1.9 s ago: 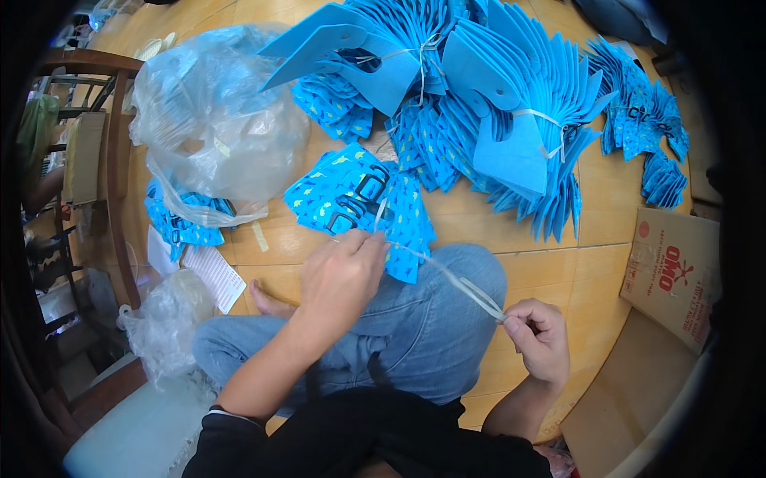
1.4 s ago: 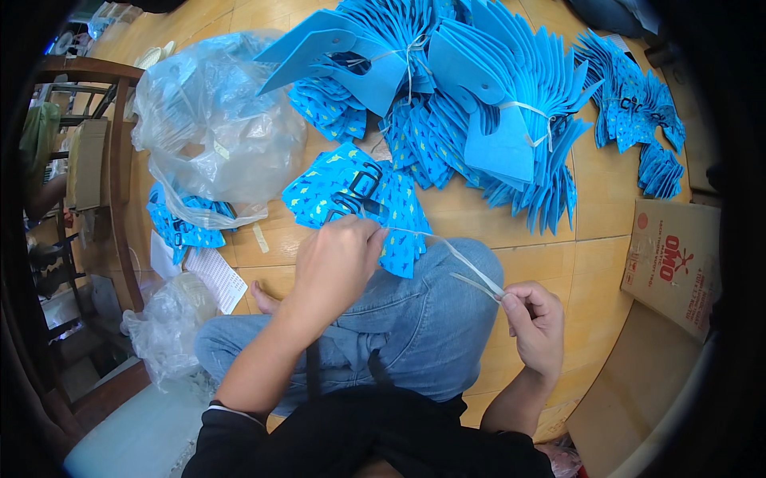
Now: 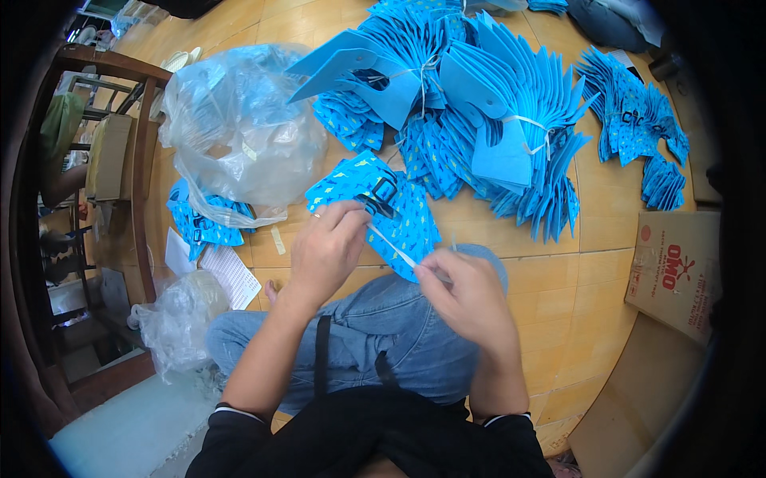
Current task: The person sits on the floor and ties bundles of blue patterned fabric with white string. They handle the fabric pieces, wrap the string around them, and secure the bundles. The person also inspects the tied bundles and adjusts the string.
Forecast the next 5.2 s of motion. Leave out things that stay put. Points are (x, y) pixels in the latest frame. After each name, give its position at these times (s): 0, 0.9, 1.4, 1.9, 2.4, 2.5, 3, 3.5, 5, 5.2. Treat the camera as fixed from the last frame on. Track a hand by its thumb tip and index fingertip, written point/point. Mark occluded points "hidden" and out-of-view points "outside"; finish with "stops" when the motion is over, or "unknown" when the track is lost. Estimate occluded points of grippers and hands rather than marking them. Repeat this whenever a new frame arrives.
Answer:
white string: (395, 247) (443, 238) (458, 230) (382, 313) (462, 335) (474, 329) (432, 295) (432, 295) (446, 226) (447, 220)
left hand: (363, 228)/(367, 214) (372, 207)/(379, 201) (377, 210)/(382, 205) (298, 360)/(291, 356) (413, 408)/(421, 399) (427, 411)/(435, 399) (389, 278)/(416, 277) (391, 261)/(407, 262) (397, 251)/(426, 250) (416, 262)/(424, 248)
right hand: (423, 270)/(428, 271) (502, 277)/(502, 283) (507, 269)/(507, 267) (447, 279)/(447, 270) (444, 258)/(444, 248) (453, 263)/(453, 250) (458, 290)/(445, 287) (470, 306)/(458, 301) (476, 245)/(472, 228) (483, 247)/(484, 229)

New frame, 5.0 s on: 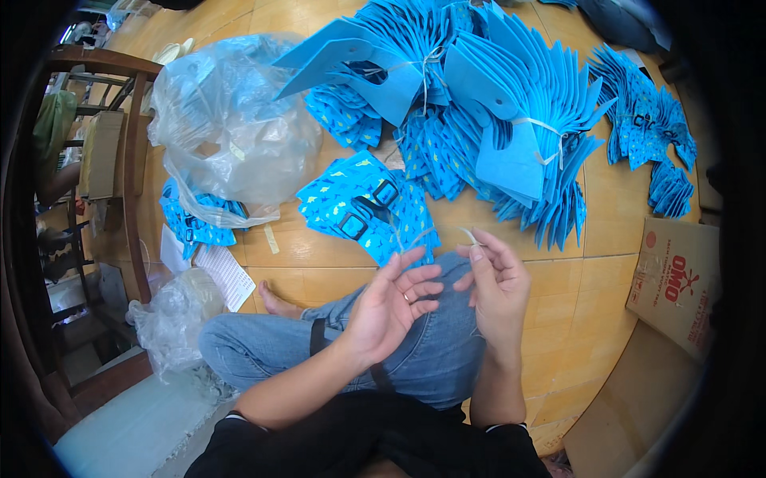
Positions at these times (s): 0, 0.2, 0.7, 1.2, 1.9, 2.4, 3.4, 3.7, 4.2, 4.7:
blue patterned fabric bundle with black buckles: (370, 210) (370, 210) (370, 210) (370, 210) (370, 210) (370, 210) (370, 210) (366, 208) (361, 204) (357, 188)
white string: (445, 231) (447, 223) (411, 264) (392, 253) (381, 254) (388, 250) (398, 255) (405, 236) (412, 260) (418, 250)
left hand: (393, 256)/(423, 253) (412, 268)/(422, 251) (398, 260)/(403, 236) (380, 271)/(382, 245) (335, 254)/(337, 243) (376, 250)/(378, 239) (341, 255)/(342, 247) (338, 232)/(359, 228) (338, 224)/(366, 214) (325, 209)/(357, 193)
right hand: (477, 251)/(474, 232) (484, 253)/(487, 233) (431, 279)/(420, 258) (407, 264)/(396, 248) (396, 267)/(388, 253) (399, 250)/(392, 242) (400, 230)/(391, 212) (408, 206)/(411, 180) (387, 200)/(392, 152) (391, 187)/(401, 142)

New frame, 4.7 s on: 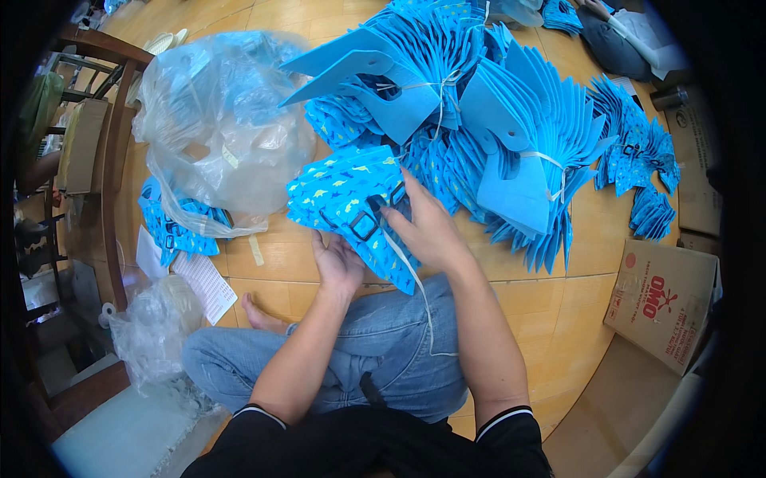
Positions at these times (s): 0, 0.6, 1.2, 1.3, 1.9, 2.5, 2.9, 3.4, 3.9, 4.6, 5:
blue patterned fabric bundle with black buckles: (357, 210) (339, 210) (316, 267) (313, 266) (299, 276) (283, 349) (283, 349) (283, 349) (283, 349) (283, 349) (290, 309)
white string: (414, 275) (429, 263) (444, 252) (447, 250) (457, 219) (426, 263) (406, 213) (393, 215) (388, 220) (402, 228) (384, 246)
left hand: (314, 226)/(347, 211) (303, 218)/(341, 201) (313, 250)/(339, 242) (318, 250)/(341, 242) (336, 247)/(337, 243) (303, 251)/(302, 249) (295, 249)/(299, 235) (291, 263)/(295, 264) (294, 266)/(297, 266) (318, 291)/(315, 287) (305, 265)/(308, 266)
right hand: (390, 211)/(402, 164) (391, 201)/(402, 170) (378, 220)/(375, 223) (383, 219)/(382, 220) (414, 195)/(412, 198) (412, 214)/(416, 221) (404, 177)/(408, 178) (395, 186)/(392, 193) (395, 192)/(392, 185) (415, 215)/(413, 209) (376, 221)/(370, 224)

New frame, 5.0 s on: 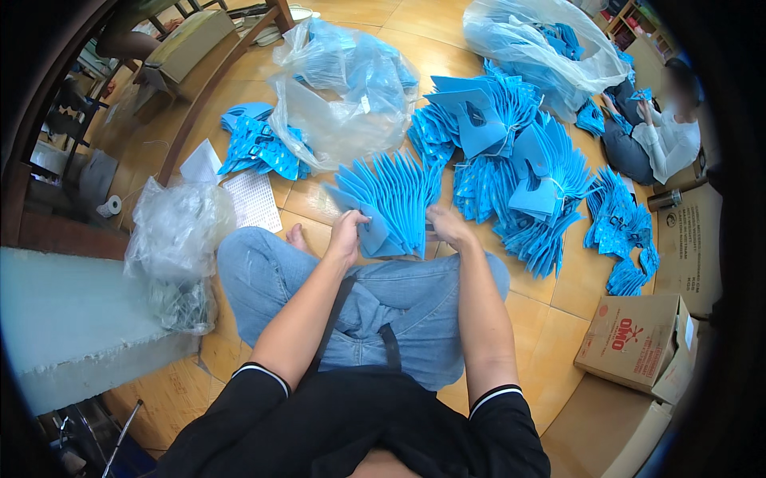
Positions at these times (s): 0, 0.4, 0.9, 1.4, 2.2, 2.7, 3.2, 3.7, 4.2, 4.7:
white string: (430, 227) (430, 220) (429, 211) (429, 201) (417, 195) (407, 197) (414, 199) (412, 198) (413, 200) (405, 212)
left hand: (364, 219)/(366, 221) (355, 221)/(358, 226) (357, 219)/(358, 224) (353, 195)/(356, 196) (403, 194)/(398, 191) (409, 201)/(413, 201) (411, 200)/(411, 199) (409, 202)/(409, 200) (411, 201)/(409, 201) (409, 207)/(412, 203)
right hand: (426, 211)/(417, 215) (431, 213)/(431, 217) (428, 211)/(425, 219) (438, 196)/(438, 199) (424, 197)/(427, 198) (409, 195)/(407, 185) (421, 203)/(422, 194) (417, 203)/(418, 200) (417, 210)/(414, 207) (414, 192)/(410, 202)

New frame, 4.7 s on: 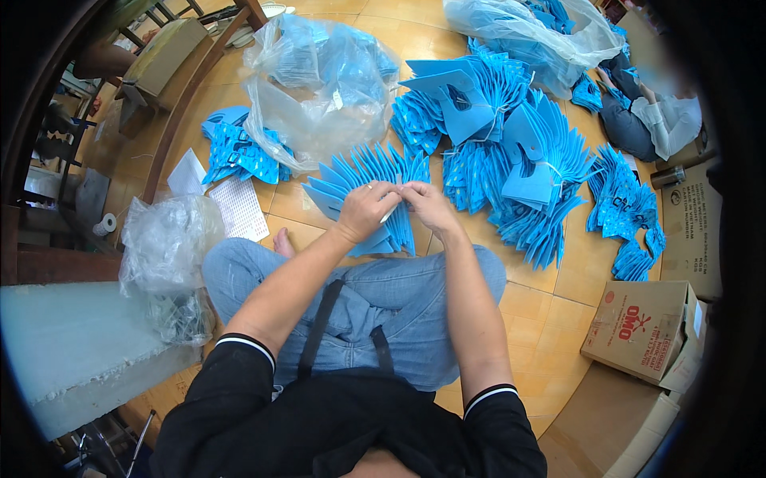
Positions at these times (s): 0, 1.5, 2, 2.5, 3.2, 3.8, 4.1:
blue patterned fabric bundle with black buckles: (372, 200) (365, 192) (366, 195) (361, 293) (358, 337) (362, 336) (368, 331)
white string: (391, 208) (373, 197) (376, 203) (381, 307) (372, 355) (374, 352) (417, 300)
left hand: (394, 203)/(396, 198) (353, 204)/(349, 207) (348, 206)/(345, 209) (326, 285)/(328, 285) (323, 331)/(335, 331) (324, 320)/(337, 317) (402, 304)/(408, 289)
right hand: (400, 186)/(397, 197) (420, 193)/(413, 192) (426, 202)/(418, 198) (450, 270)/(439, 275) (460, 326)/(446, 335) (447, 343)/(434, 346) (403, 338)/(396, 338)

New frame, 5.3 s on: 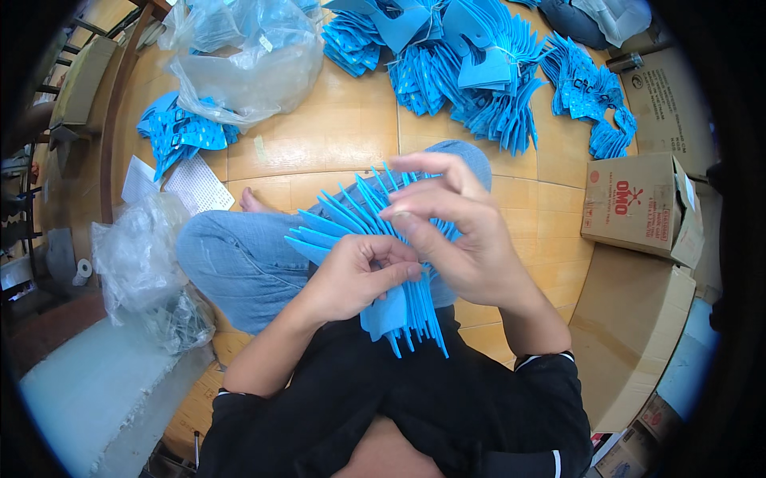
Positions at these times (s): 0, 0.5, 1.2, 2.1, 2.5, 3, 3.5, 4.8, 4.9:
blue patterned fabric bundle with black buckles: (389, 249) (390, 244) (379, 241) (374, 245) (371, 245) (368, 236) (351, 221) (538, 152) (537, 152)
white string: (419, 257) (405, 250) (386, 254) (370, 260) (368, 256) (345, 253) (338, 222) (543, 151) (546, 150)
left hand: (415, 264)/(418, 267) (399, 255)/(403, 255) (381, 251)/(379, 248) (345, 264)/(345, 257) (331, 255)/(335, 244) (313, 232)/(320, 225) (302, 236)/(301, 220) (239, 175)/(235, 165) (241, 175)/(237, 164)
right hand: (407, 224)/(393, 209) (420, 282)/(425, 274) (401, 253)/(397, 241) (413, 252)/(415, 248) (400, 256)/(404, 244) (369, 254)/(371, 249) (361, 219)/(362, 212) (556, 148)/(552, 153) (563, 153)/(563, 156)

